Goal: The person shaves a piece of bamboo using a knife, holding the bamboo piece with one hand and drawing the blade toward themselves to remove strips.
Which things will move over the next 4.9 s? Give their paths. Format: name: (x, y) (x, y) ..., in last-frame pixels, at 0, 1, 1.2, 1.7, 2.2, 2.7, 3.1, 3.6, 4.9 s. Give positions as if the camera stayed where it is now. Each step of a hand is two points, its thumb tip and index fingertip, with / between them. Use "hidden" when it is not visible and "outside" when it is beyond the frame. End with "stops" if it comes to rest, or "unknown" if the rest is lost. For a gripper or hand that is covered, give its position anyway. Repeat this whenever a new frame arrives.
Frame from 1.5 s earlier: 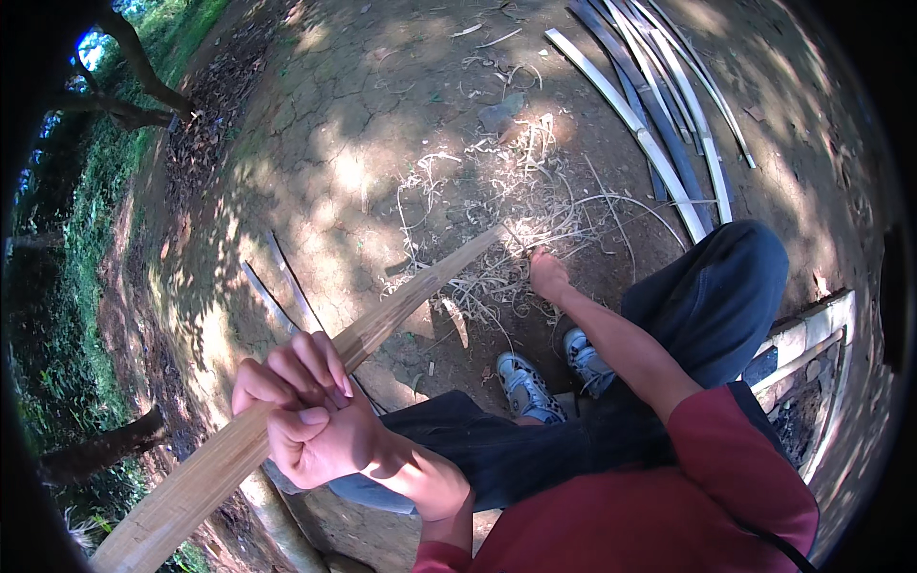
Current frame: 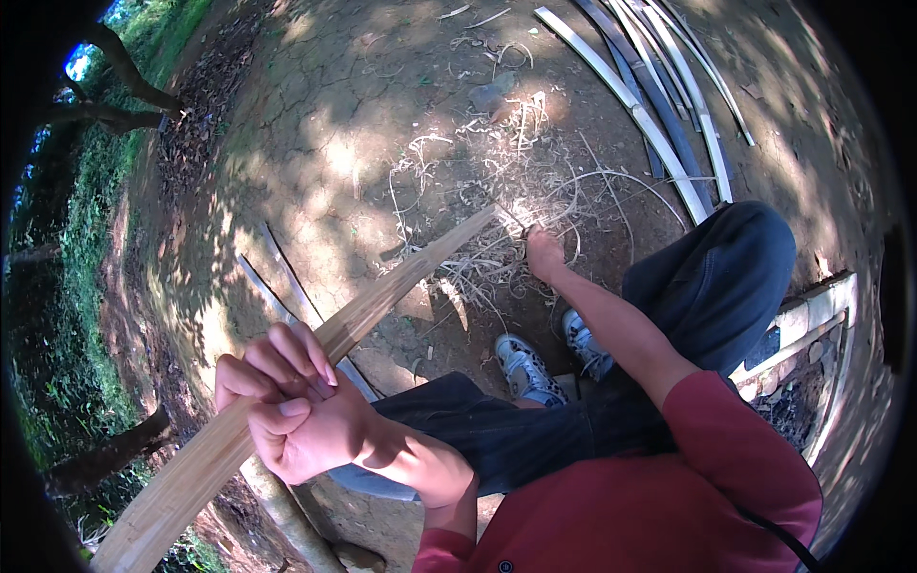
wide shaved bamboo strip: (341, 332) (260, 342) (220, 356) (183, 376) (215, 329) (209, 304) (283, 256) (313, 387) (303, 361)
yellow-handled knife: (521, 228) (499, 245) (524, 229) (525, 234) (523, 232) (508, 232) (461, 178) (599, 239) (591, 226)
left hand: (297, 394)/(280, 398) (167, 386)/(176, 406) (141, 412)/(144, 423) (143, 366)/(150, 347) (203, 317)/(202, 297) (228, 302)/(233, 292) (274, 268)/(275, 263) (319, 346)/(319, 344) (368, 396)/(367, 396)
right hand: (534, 246)/(541, 237) (520, 263)/(522, 256) (549, 249)/(554, 238) (551, 249)/(549, 237) (549, 249)/(547, 232) (526, 252)/(526, 241) (463, 225)/(469, 226) (597, 270)/(602, 271) (603, 251)/(607, 244)

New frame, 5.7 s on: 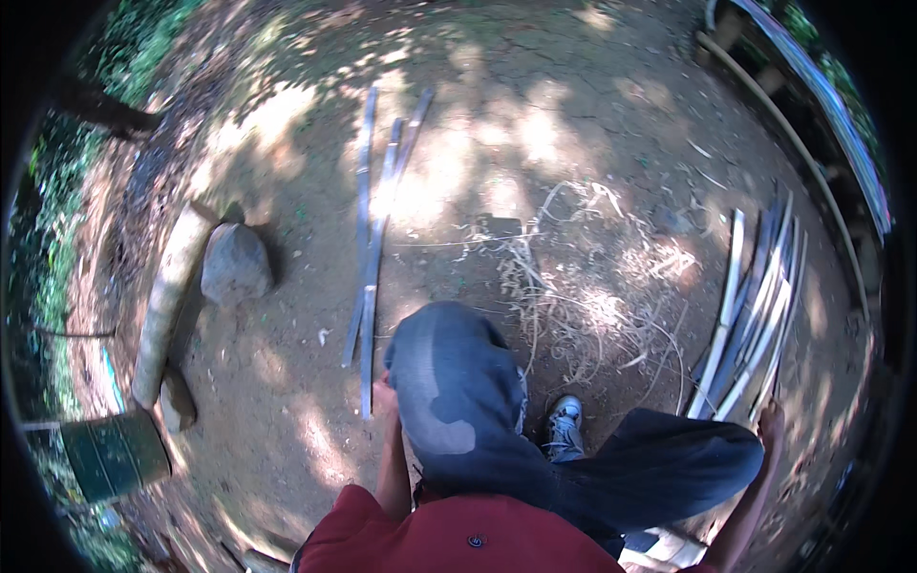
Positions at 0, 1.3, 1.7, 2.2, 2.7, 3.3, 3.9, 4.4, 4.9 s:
yellow-handled knife: (775, 395) (673, 419) (689, 423) (674, 411) (672, 411) (694, 402) (656, 405) (703, 383) (739, 353)
wide bamboo strip with dark back: (745, 308) (745, 308) (740, 325) (741, 310) (738, 318) (740, 306) (715, 305) (704, 300) (704, 300)
left hand: (387, 375)/(390, 372) (344, 238)/(348, 239) (353, 245)/(352, 246) (378, 234)/(381, 236) (432, 223)/(435, 227) (456, 230)/(460, 236) (458, 243)/(460, 248) (419, 248)/(417, 254) (362, 264)/(361, 271)
right hand: (765, 405)/(766, 402) (669, 427)/(676, 426) (680, 427)/(689, 428) (668, 426)/(682, 422) (663, 421)/(675, 424) (678, 402)/(675, 394) (643, 408)/(641, 406) (696, 393)/(695, 392) (730, 344)/(725, 350)

